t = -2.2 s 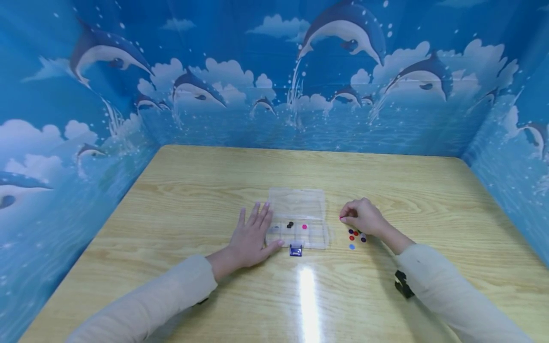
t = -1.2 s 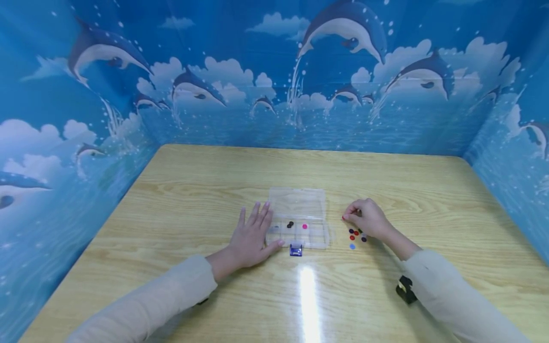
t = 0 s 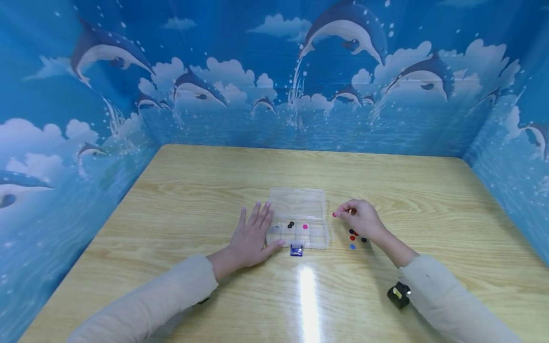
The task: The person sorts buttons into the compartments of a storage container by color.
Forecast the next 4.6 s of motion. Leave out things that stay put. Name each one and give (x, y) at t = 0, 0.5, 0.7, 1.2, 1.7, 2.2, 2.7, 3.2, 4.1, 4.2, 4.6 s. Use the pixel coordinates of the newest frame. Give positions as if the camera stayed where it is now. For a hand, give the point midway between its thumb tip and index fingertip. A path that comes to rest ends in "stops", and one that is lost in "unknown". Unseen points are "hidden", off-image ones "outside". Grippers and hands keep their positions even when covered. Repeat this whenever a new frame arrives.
pink button: (335, 214) (327, 216) (324, 216) (317, 217) (309, 221) (306, 225) stops
right hand: (337, 214) (330, 215) (327, 214) (319, 216) (312, 221) (307, 225) (305, 225) (317, 216) (333, 217) stops

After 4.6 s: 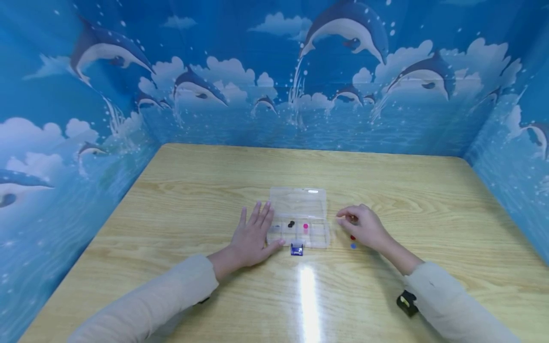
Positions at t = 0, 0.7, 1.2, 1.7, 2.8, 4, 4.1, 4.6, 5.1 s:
right hand: (337, 219) (343, 220) (349, 220) (348, 220) (349, 219) stops

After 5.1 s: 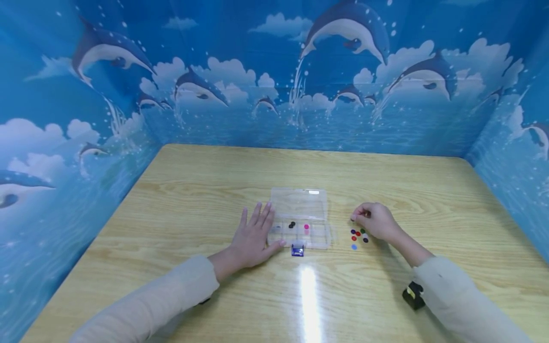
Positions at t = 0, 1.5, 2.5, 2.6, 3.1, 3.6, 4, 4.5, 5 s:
green button: (353, 219) (344, 216) (327, 220) (325, 221) (320, 226) stops
right hand: (352, 217) (346, 214) (329, 217) (326, 218) (319, 225) (318, 226) (326, 217) (339, 218) (346, 221)

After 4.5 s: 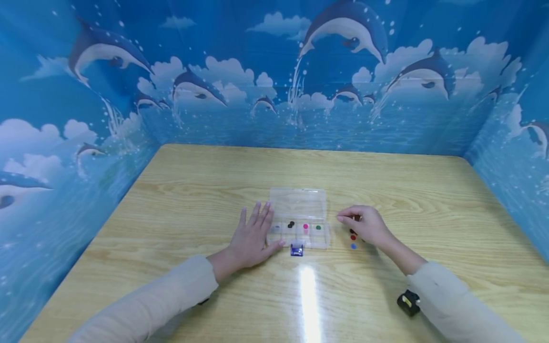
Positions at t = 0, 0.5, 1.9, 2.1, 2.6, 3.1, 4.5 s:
right hand: (338, 217) (345, 220) (361, 227) stops

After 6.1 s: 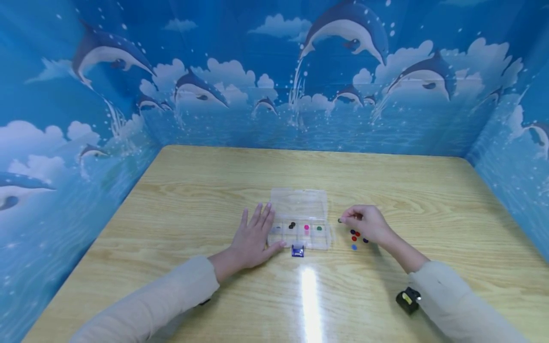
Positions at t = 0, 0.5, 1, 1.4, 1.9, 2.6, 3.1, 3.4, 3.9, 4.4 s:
green button: (340, 220) (336, 221) (329, 221) (322, 224) (319, 226) stops
right hand: (342, 220) (339, 220) (331, 220) (325, 223) (321, 225) (319, 227) (323, 222) (331, 220) (340, 222) (346, 225)

